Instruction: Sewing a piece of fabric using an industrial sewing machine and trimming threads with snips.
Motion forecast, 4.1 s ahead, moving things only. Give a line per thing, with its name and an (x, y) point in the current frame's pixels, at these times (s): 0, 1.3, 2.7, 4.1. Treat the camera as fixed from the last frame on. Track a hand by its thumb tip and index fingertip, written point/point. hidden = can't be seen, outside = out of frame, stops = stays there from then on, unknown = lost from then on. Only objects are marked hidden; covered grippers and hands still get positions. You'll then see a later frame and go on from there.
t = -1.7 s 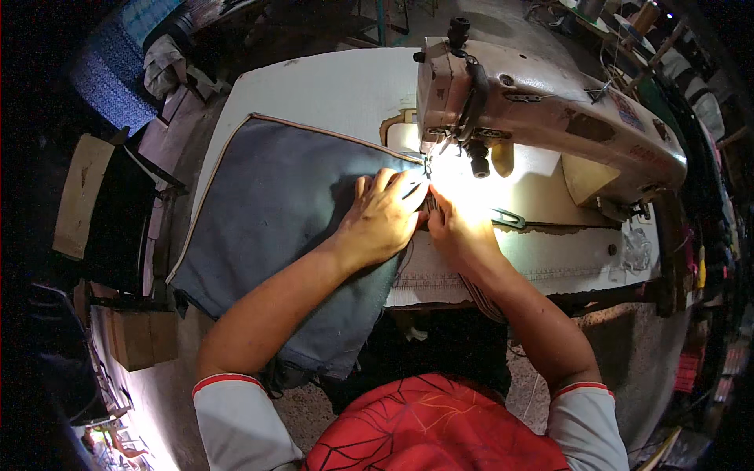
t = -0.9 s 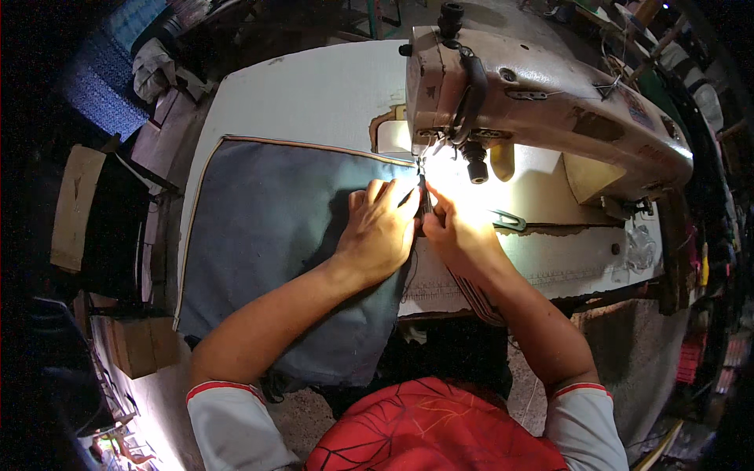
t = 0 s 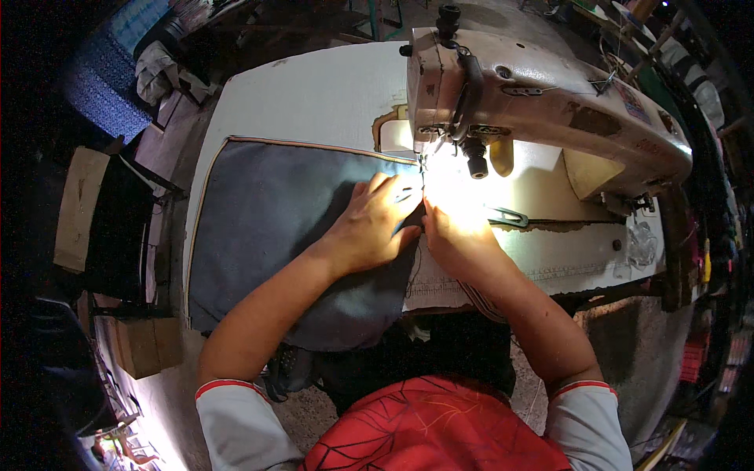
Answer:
striped binding tape: (476, 299) (476, 298) (474, 295) (446, 215)
left hand: (414, 232)/(421, 198) (419, 230)/(419, 185) (421, 227)/(421, 182) (424, 245)/(416, 212)
right hand: (426, 218)/(424, 197) (432, 214)/(430, 199) (433, 210)/(426, 189) (442, 223)/(443, 199)

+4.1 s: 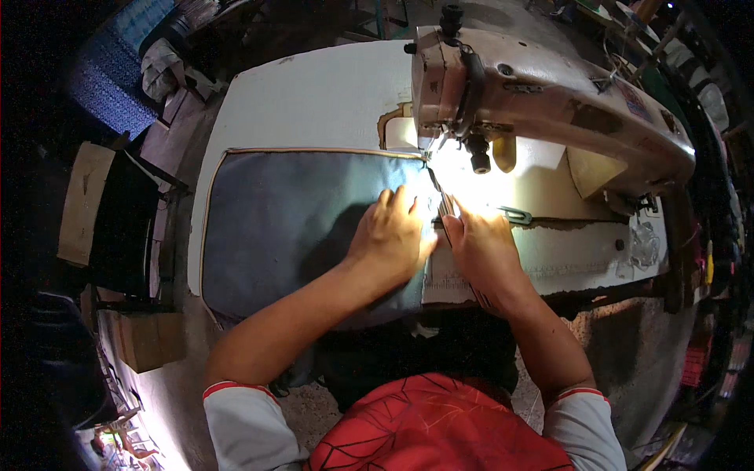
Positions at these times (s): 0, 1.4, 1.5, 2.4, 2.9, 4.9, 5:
blue-grey fabric panel: (312, 233) (311, 240) (313, 237) (323, 240) (324, 246) stops
striped binding tape: (450, 212) (466, 258) (466, 258) (466, 258) (446, 214) (474, 268) (474, 268)
thread snips: (514, 215) (501, 206) (502, 207) (514, 232) (447, 278) (484, 305) (554, 281)
left hand: (427, 241)/(420, 208) (438, 205)/(432, 194) (427, 191)/(422, 184) (427, 324)/(427, 313) (424, 298)/(412, 243) (393, 284)/(391, 289) (365, 346)/(362, 352)
right hand: (446, 219)/(447, 196) (496, 216)/(501, 199) (501, 213)/(505, 194) (497, 236)/(501, 222) (452, 282)/(437, 234) (476, 313)/(479, 300) (532, 285)/(535, 270)

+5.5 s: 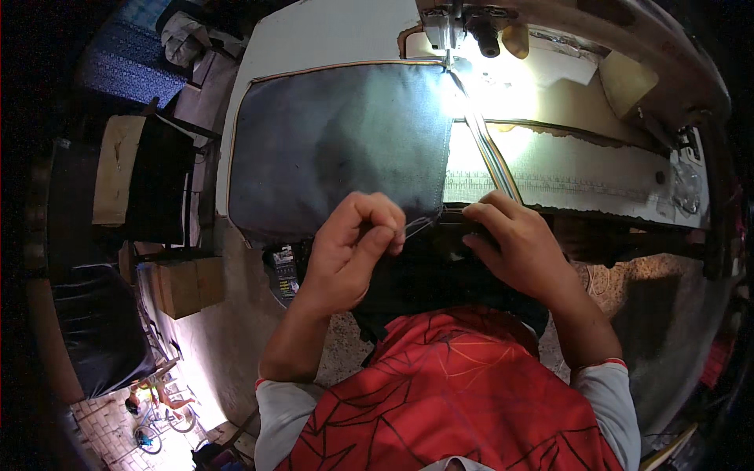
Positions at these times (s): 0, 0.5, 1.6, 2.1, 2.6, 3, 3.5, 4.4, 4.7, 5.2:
striped binding tape: (494, 160) (494, 160) (494, 160) (466, 110) (462, 99) (506, 198) (508, 205) (506, 197) stops
thread snips: (471, 226) (459, 234) hidden (578, 144) stops
loose thread strand: (415, 226) (436, 212) hidden hidden hidden hidden hidden hidden hidden hidden
left hand: (391, 229)/(388, 230) (423, 201)/(423, 200) (374, 288)/(366, 255) (439, 137)/(433, 138) (445, 114)/(447, 98) (447, 123)/(446, 102) (444, 121)/(450, 91) (447, 129)/(452, 97) stops
right hand: (470, 241)/(470, 216) (469, 242)/(471, 220) (531, 136)/(535, 116) (466, 133)/(463, 120) (462, 127)/(462, 114) (460, 115)/(462, 103) (459, 116)/(460, 108) (461, 122)/(461, 110) (461, 122)/(461, 113) (460, 115)/(459, 106)

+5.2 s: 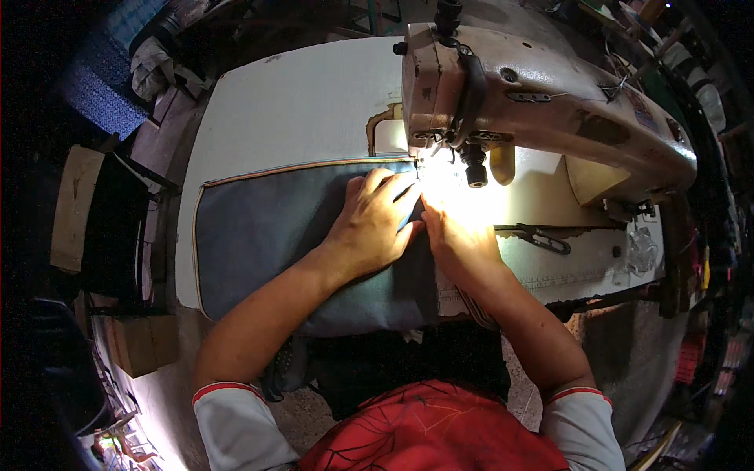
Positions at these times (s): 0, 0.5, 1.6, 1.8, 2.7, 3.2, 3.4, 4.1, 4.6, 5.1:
blue-grey fabric panel: (312, 241) (312, 252) (308, 253) (308, 250) (311, 240) (311, 238) (320, 244) (331, 237) (323, 234) (319, 234)
striped binding tape: (474, 309) (441, 223) (429, 206) (425, 206) (424, 208) (467, 302) (478, 299) stops
left hand: (414, 229)/(420, 191) (417, 305)/(418, 277) (416, 265)/(426, 228) (413, 258)/(420, 227) (413, 227)/(422, 202) (403, 182)/(411, 165) (413, 124)/(420, 116) (431, 132)/(426, 134) (437, 128)/(442, 114) (422, 129)/(438, 109)
right hand: (428, 216)/(427, 204) (440, 237)/(440, 220) (436, 249)/(434, 238) (434, 251)/(432, 244) (434, 243)/(429, 224) (436, 218)/(426, 199) (443, 216)/(436, 193) (455, 219)/(446, 197) stops

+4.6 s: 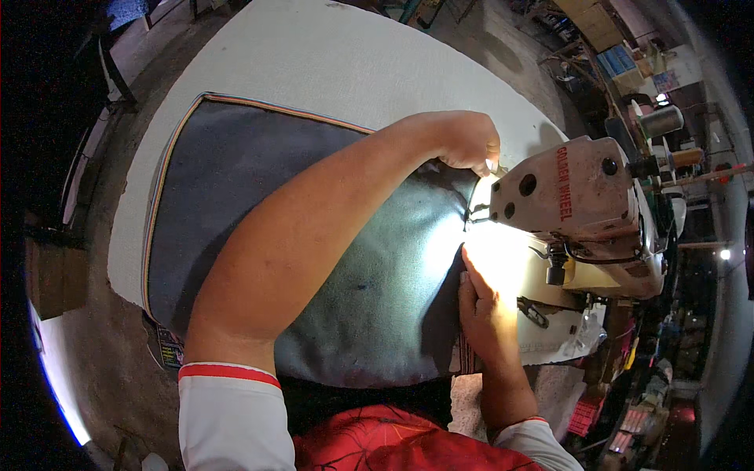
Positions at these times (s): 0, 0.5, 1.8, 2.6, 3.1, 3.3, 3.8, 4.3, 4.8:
blue-grey fabric panel: (328, 250) (328, 251) (325, 255) (343, 266) (353, 267) (348, 268) (364, 269) stops
striped binding tape: (467, 351) (466, 352) (466, 357) (467, 364) (470, 361) (468, 362) (471, 364) (465, 367) (462, 366)
left hand: (484, 178)/(488, 164) (476, 175)/(490, 159) (447, 206)/(450, 200) (445, 197)/(446, 193) (450, 207)/(458, 203) (442, 208)/(450, 204) (467, 200)/(466, 194) (461, 204)/(467, 195) (446, 221)/(467, 206)
right hand: (468, 274)/(464, 248) (467, 275)/(463, 248) (462, 276)/(461, 247) (446, 266)/(459, 220) (453, 258)/(465, 215) (449, 260)/(460, 216) (452, 265)/(457, 222) (445, 273)/(448, 223) (445, 268)/(443, 229)

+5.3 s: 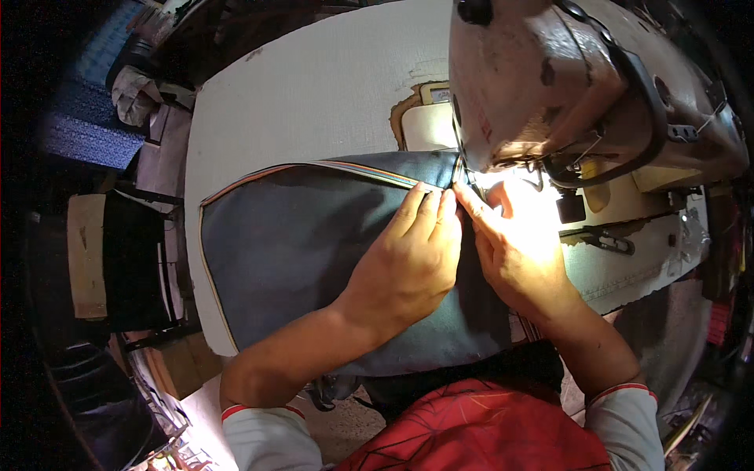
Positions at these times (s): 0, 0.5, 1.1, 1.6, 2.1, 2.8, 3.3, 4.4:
blue-grey fabric panel: (336, 265) (343, 262) (356, 272) (362, 241) (354, 268) (353, 275) (358, 302) (360, 286)
striped binding tape: (529, 329) (528, 324) (529, 320) (497, 236) (508, 250) (523, 267) (502, 241) (512, 259)
thread snips: (608, 243) (608, 243) (608, 243) (608, 243) (608, 243) (608, 243) (608, 243) (527, 315)
left hand: (447, 256)/(448, 214) (447, 254)/(452, 217) (431, 200)/(436, 170) (438, 96)/(441, 90) (487, 351)/(495, 313) (478, 324)/(494, 303) (461, 336)/(477, 325) (491, 278)/(482, 265)
right hand: (483, 226)/(461, 185) (487, 225)/(460, 188) (484, 226)/(466, 195) (501, 258)/(503, 234) (514, 273)/(510, 251) (536, 288)/(540, 257) (508, 283)/(508, 276) (519, 316)/(517, 299)

